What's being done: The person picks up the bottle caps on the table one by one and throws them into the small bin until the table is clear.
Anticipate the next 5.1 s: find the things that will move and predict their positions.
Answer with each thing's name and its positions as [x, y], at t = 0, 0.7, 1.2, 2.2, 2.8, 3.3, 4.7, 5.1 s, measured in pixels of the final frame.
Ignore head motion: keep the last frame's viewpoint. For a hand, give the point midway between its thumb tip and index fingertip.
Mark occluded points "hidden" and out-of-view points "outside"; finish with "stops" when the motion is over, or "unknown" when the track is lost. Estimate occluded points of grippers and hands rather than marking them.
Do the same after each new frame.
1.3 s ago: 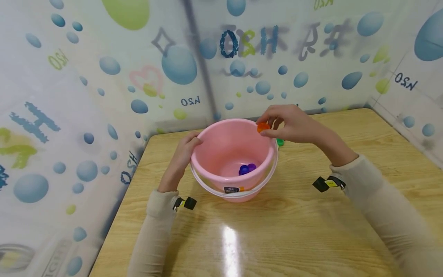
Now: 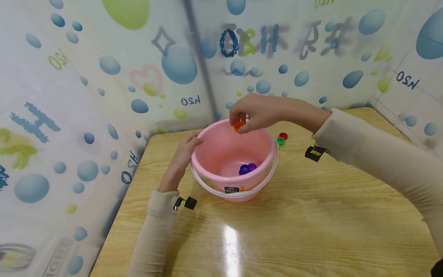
right hand: [233, 130] [232, 132] [233, 133] [242, 128] [266, 112] [272, 132] [269, 143] [268, 145]

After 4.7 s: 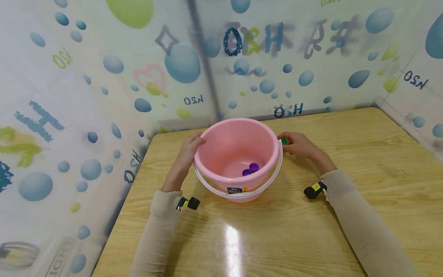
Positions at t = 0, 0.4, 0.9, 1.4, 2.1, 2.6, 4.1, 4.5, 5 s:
right hand: [272, 143] [271, 145] [272, 147] [272, 148] [272, 150] [272, 149] [273, 141] [275, 137] [275, 135]

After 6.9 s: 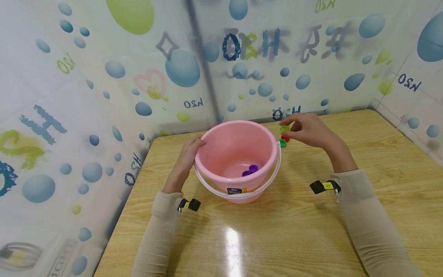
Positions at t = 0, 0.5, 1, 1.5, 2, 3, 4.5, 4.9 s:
lime green bottle cap: [284, 129] [285, 126] [285, 125] [287, 123] [286, 123] [284, 124] [273, 131] [273, 132]
right hand: [278, 131] [278, 129] [279, 128] [280, 127] [280, 127] [279, 128] [267, 135] [266, 135]

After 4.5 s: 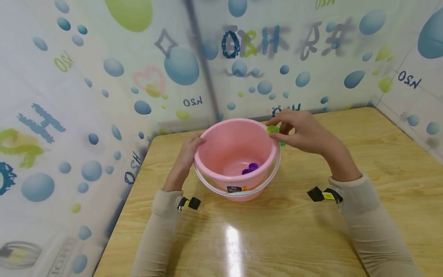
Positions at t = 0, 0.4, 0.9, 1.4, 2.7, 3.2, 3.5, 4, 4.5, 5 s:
lime green bottle cap: [273, 129] [272, 130] [274, 127] [268, 124] [253, 119] [246, 115] [242, 113] [240, 110] [242, 111] [238, 110]
right hand: [266, 134] [266, 134] [268, 131] [262, 128] [247, 124] [239, 120] [235, 117] [233, 115] stops

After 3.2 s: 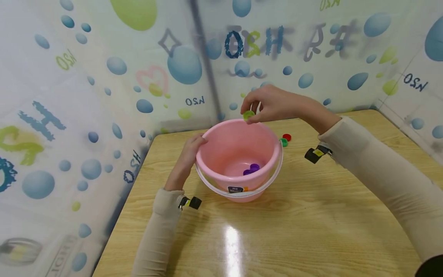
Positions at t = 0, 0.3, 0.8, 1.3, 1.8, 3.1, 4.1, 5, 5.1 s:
lime green bottle cap: [248, 115] [244, 113] [242, 110] [244, 111] [241, 110] hidden hidden hidden hidden
right hand: [241, 120] [237, 117] [236, 115] [237, 115] [234, 114] [243, 123] [272, 126] [276, 134] [275, 134]

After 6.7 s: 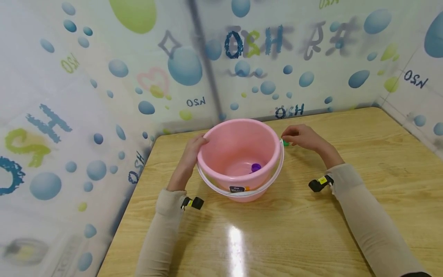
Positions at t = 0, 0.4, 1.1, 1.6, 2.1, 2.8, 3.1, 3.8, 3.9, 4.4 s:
right hand: [279, 137] [280, 137] [280, 139] [279, 138] [279, 140] [279, 140] [278, 142] [283, 143] stops

